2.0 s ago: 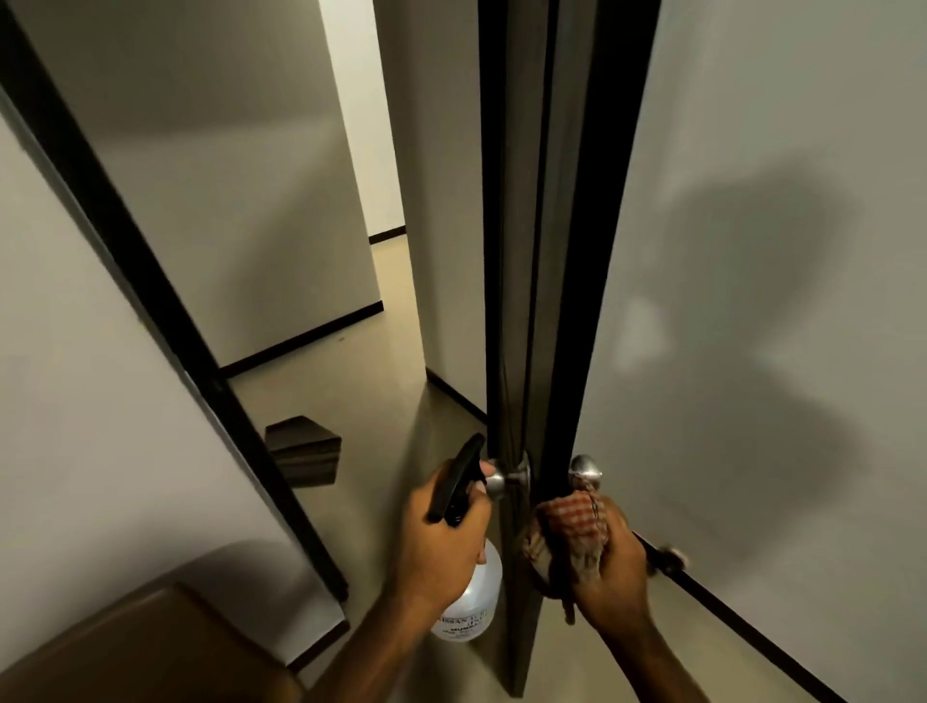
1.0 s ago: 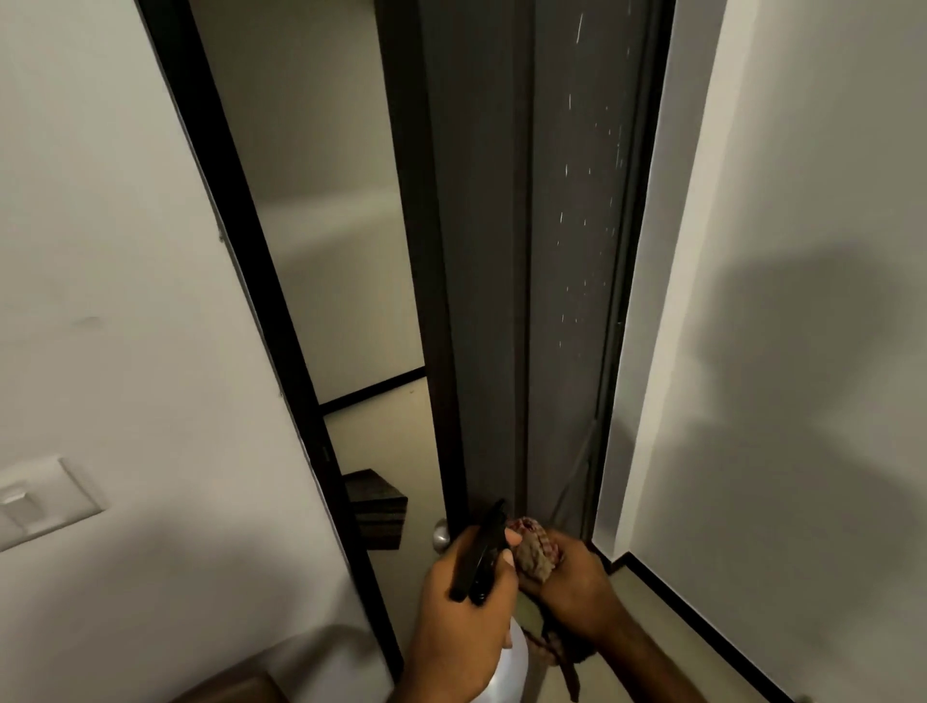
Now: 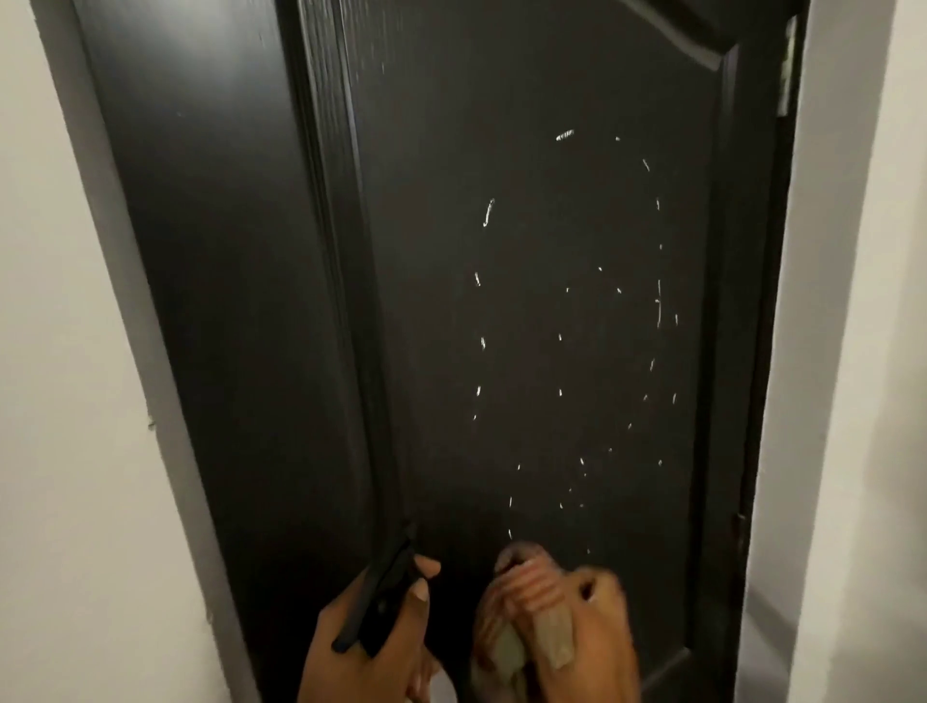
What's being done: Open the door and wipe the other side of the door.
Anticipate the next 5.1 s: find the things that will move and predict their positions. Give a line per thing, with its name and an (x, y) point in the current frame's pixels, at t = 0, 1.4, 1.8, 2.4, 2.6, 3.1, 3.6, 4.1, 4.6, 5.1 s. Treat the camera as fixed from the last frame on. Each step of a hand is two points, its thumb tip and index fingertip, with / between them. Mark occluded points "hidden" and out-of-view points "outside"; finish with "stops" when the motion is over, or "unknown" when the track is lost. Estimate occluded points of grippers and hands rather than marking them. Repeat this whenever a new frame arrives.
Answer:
white spray bottle with black trigger: (406, 652) (493, 312) (487, 341) (448, 353) (434, 365) (416, 370) (410, 383) (452, 385) (529, 384) (555, 364)
red checkered cloth: (521, 609) (632, 163) (600, 180) (480, 301) (486, 328) (456, 231) (468, 349) (514, 354) (602, 302) (636, 322)
left hand: (427, 568)/(446, 566) (530, 172)/(521, 220) (523, 207)/(525, 254) (459, 224)/(478, 260) (450, 239)/(465, 274) (431, 260)/(436, 293) (427, 278)/(436, 308) (472, 293)/(481, 319) (567, 294)/(567, 324) (602, 280)/(594, 320)
right hand: (525, 574)/(553, 595) (635, 137)/(649, 110) (605, 168)/(606, 162) (473, 316)/(470, 281) (484, 341)/(471, 313) (445, 240)/(445, 217) (459, 368)/(449, 351) (496, 373)/(497, 349) (598, 304)/(594, 294) (638, 322)/(634, 303)

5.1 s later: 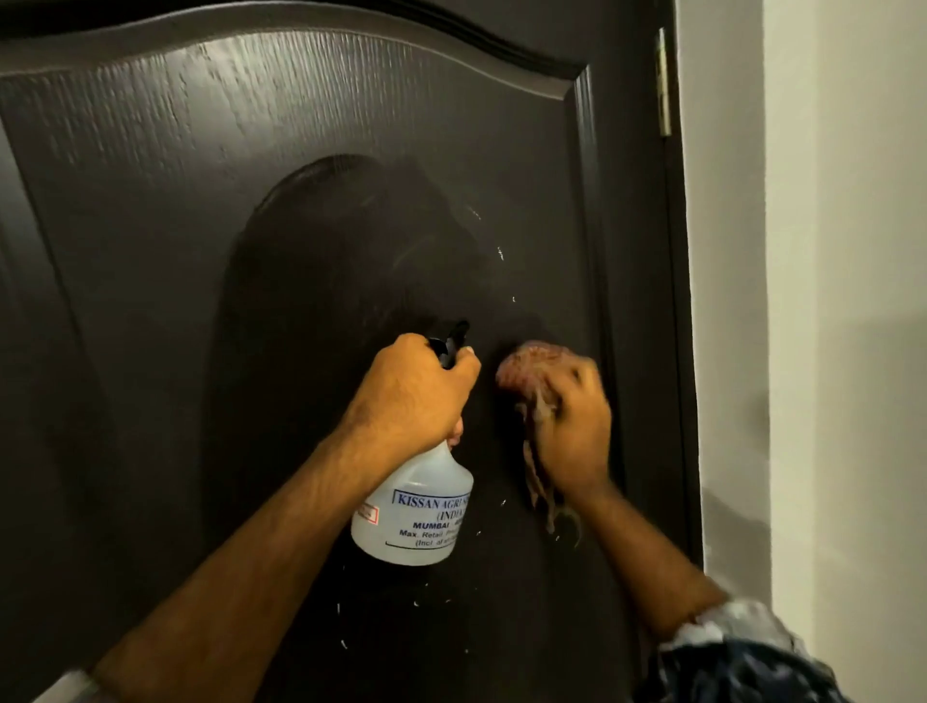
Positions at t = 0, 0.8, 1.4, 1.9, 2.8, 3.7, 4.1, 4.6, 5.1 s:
white spray bottle with black trigger: (416, 474) (341, 536) (252, 642) outside outside (468, 702) (436, 702) outside outside
red checkered cloth: (532, 388) (514, 407) (381, 494) (378, 459) (333, 477) (532, 628) (569, 417) (461, 642) (568, 473)
left hand: (469, 347)/(465, 403) (390, 385)/(393, 426) (284, 469)/(307, 493) (232, 599)/(238, 639) outside (507, 552)/(501, 592) (481, 551)/(477, 587) (402, 590)/(402, 625) (407, 605)/(405, 647)
right hand: (534, 388)/(526, 364) (519, 409)/(510, 379) (366, 511)/(367, 481) (381, 478)/(369, 439) (338, 480)/(337, 455) (514, 642)/(505, 617) (579, 408)/(575, 379) (461, 663)/(447, 625) (582, 473)/(583, 443)

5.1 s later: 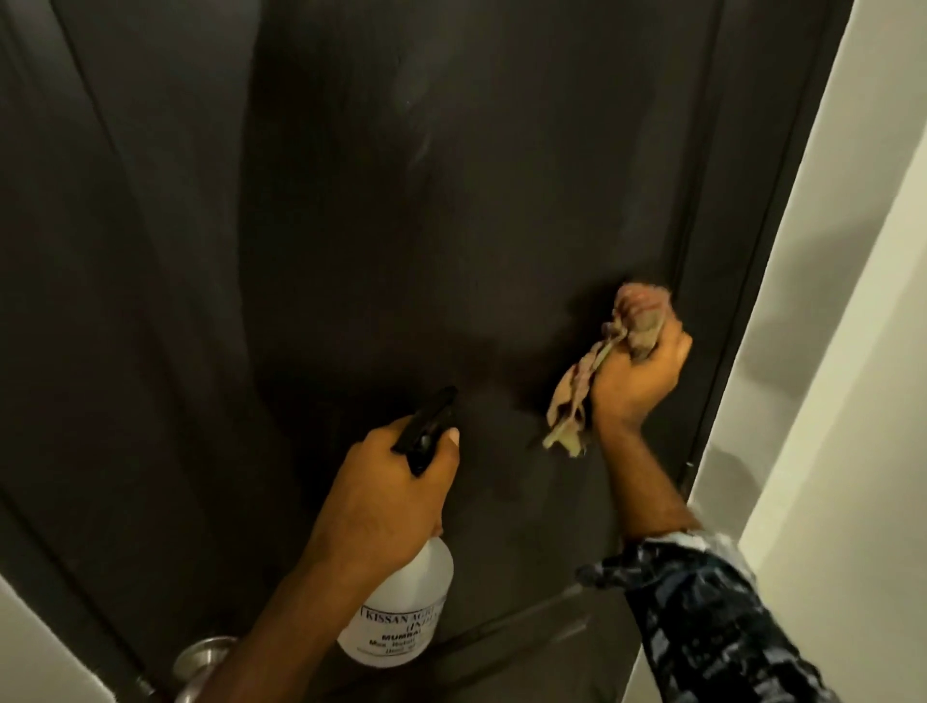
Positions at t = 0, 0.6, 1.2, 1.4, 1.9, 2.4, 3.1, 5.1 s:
white spray bottle with black trigger: (400, 568) (418, 555) (385, 549) (368, 561) (359, 600) (346, 554) (165, 465) outside
red checkered cloth: (616, 341) (612, 295) (489, 510) (510, 504) (541, 491) (513, 396) (369, 64) hidden
left hand: (453, 432)/(449, 467) (473, 423)/(471, 454) (424, 418)/(431, 435) (405, 428)/(412, 444) (390, 469)/(400, 487) (367, 435)/(377, 432) (184, 293)/(200, 327) outside/(10, 544)
right hand: (631, 343)/(639, 312) (628, 284)/(623, 252) (480, 518)/(480, 492) (499, 530)/(498, 493) (570, 465)/(587, 456) (536, 366)/(566, 361) (348, 82)/(367, 4) unknown

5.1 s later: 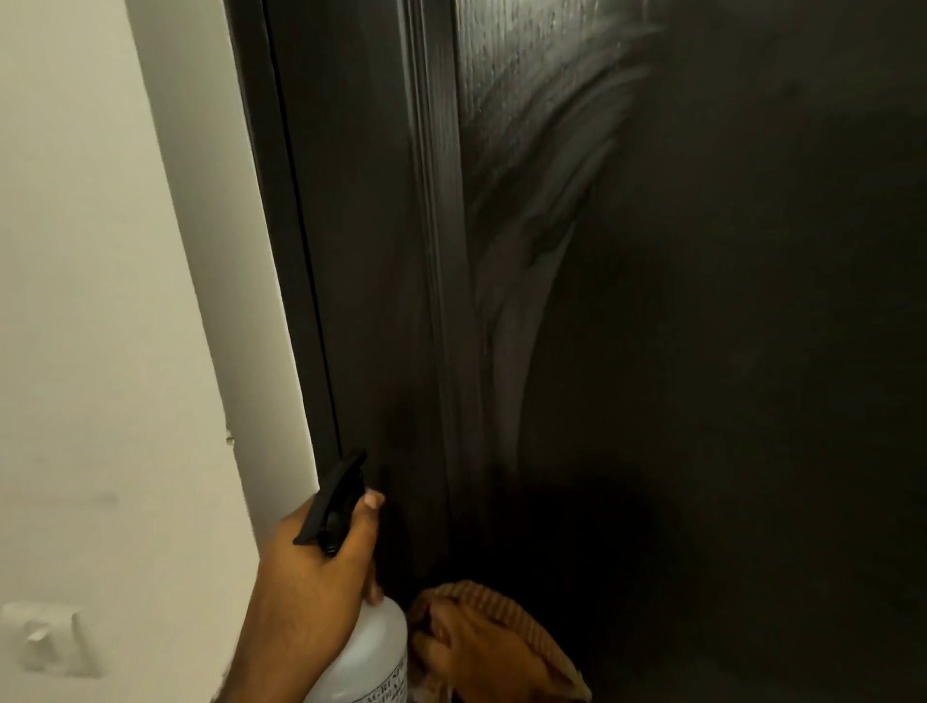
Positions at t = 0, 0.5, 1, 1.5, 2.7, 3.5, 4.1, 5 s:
white spray bottle with black trigger: (358, 631) (468, 652) (564, 671) outside outside outside outside outside
red checkered cloth: hidden hidden (860, 620) (673, 607) (394, 702) outside outside outside

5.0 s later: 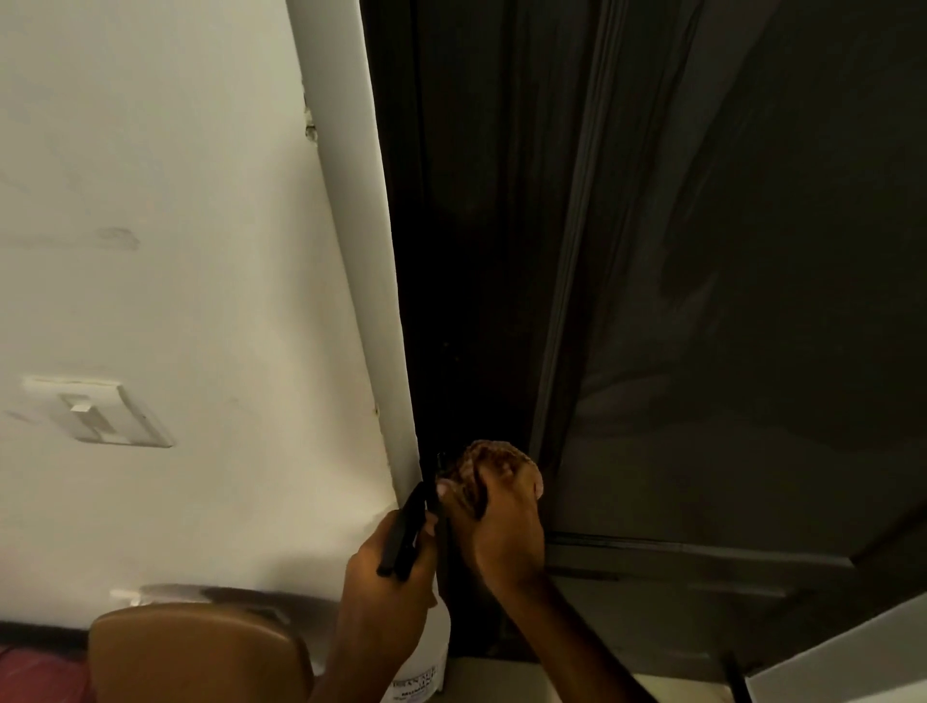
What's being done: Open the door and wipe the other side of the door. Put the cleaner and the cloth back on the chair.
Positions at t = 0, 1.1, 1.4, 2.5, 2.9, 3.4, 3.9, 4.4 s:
white spray bottle with black trigger: (420, 623) (435, 645) (468, 688) (382, 676) (346, 671) (339, 674) outside outside
red checkered cloth: (490, 471) (506, 529) (497, 570) (450, 581) (430, 585) (426, 590) (412, 629) (365, 687)
left hand: (426, 522)/(426, 522) (484, 558)/(434, 498) (521, 615)/(486, 553) unknown
right hand: (447, 482)/(460, 477) (496, 516)/(493, 512) (513, 521)/(491, 535) unknown

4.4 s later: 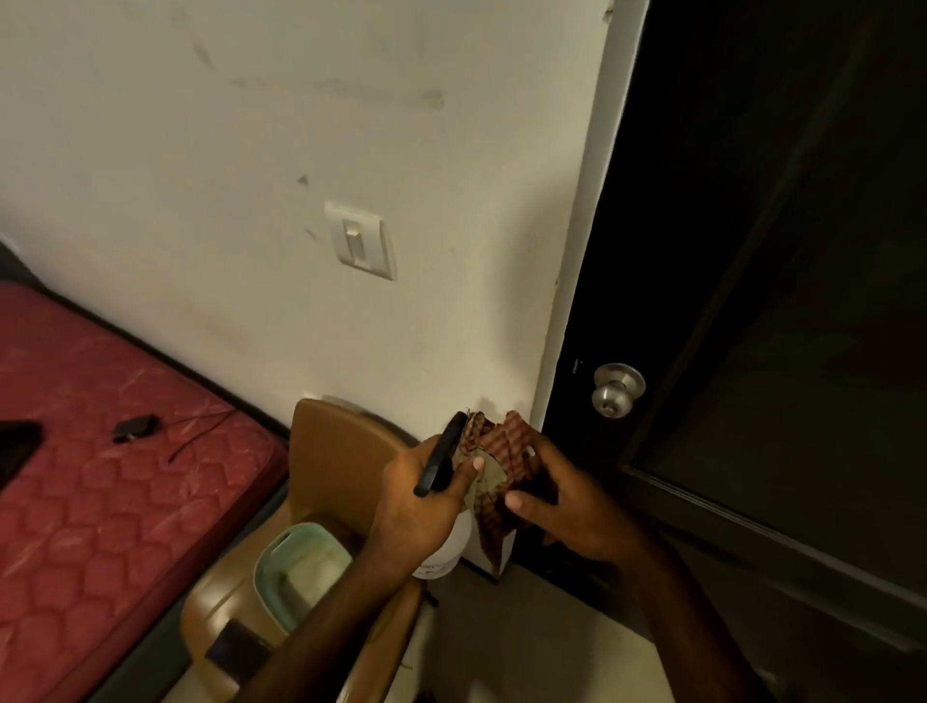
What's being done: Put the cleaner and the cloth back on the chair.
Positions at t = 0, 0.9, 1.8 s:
white spray bottle with black trigger: (445, 526) (176, 581) (274, 557)
red checkered cloth: (497, 471) (326, 549) (318, 585)
left hand: (478, 457)/(467, 473) (215, 520)/(220, 514) (289, 542)/(292, 530)
right hand: (502, 491)/(512, 420) (350, 573)/(345, 534) (316, 600)/(329, 580)

